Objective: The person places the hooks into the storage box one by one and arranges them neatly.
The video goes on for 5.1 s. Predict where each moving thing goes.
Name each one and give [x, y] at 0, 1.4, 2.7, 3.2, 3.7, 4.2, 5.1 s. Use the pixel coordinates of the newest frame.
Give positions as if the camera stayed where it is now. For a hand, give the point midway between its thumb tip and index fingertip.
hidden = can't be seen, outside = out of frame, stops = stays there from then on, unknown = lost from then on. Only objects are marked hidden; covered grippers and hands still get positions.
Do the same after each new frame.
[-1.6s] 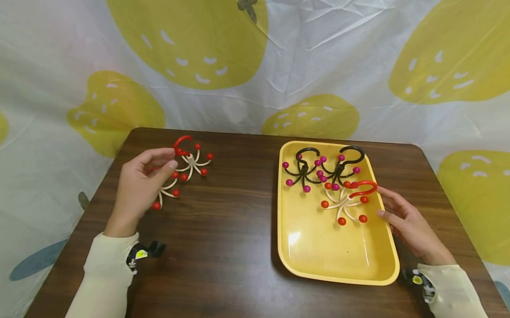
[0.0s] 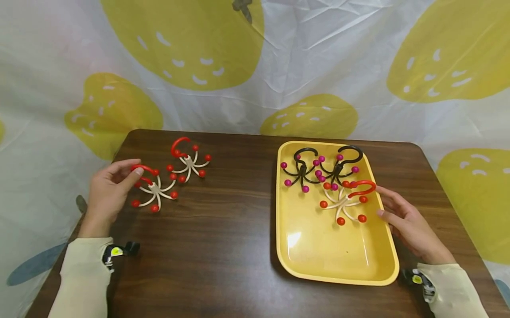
cream multi-prong hanger with red hook and red ball tips: [155, 188] [157, 186] [188, 175] [205, 173] [230, 173] [251, 175] [290, 183]
left hand: [151, 164] [150, 164] [182, 147] [203, 144] [229, 145] [253, 147] [297, 155]

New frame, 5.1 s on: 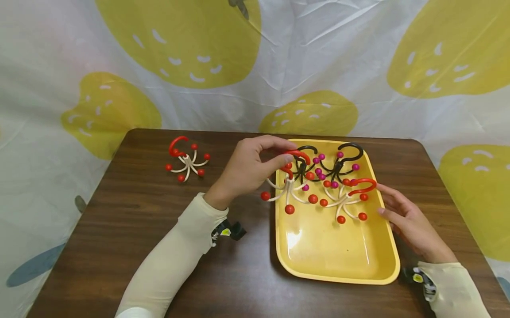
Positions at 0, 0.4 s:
cream multi-prong hanger with red hook and red ball tips: [288, 182] [304, 190]
left hand: [296, 154] [313, 163]

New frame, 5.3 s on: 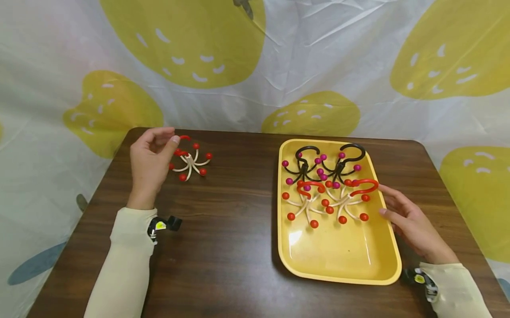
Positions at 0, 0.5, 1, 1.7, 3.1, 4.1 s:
cream multi-prong hanger with red hook and red ball tips: [190, 160] [190, 160] [190, 159] [191, 160] [203, 162] [234, 169]
left hand: [184, 135] [181, 139] [185, 144] [185, 143] [195, 142] [225, 148]

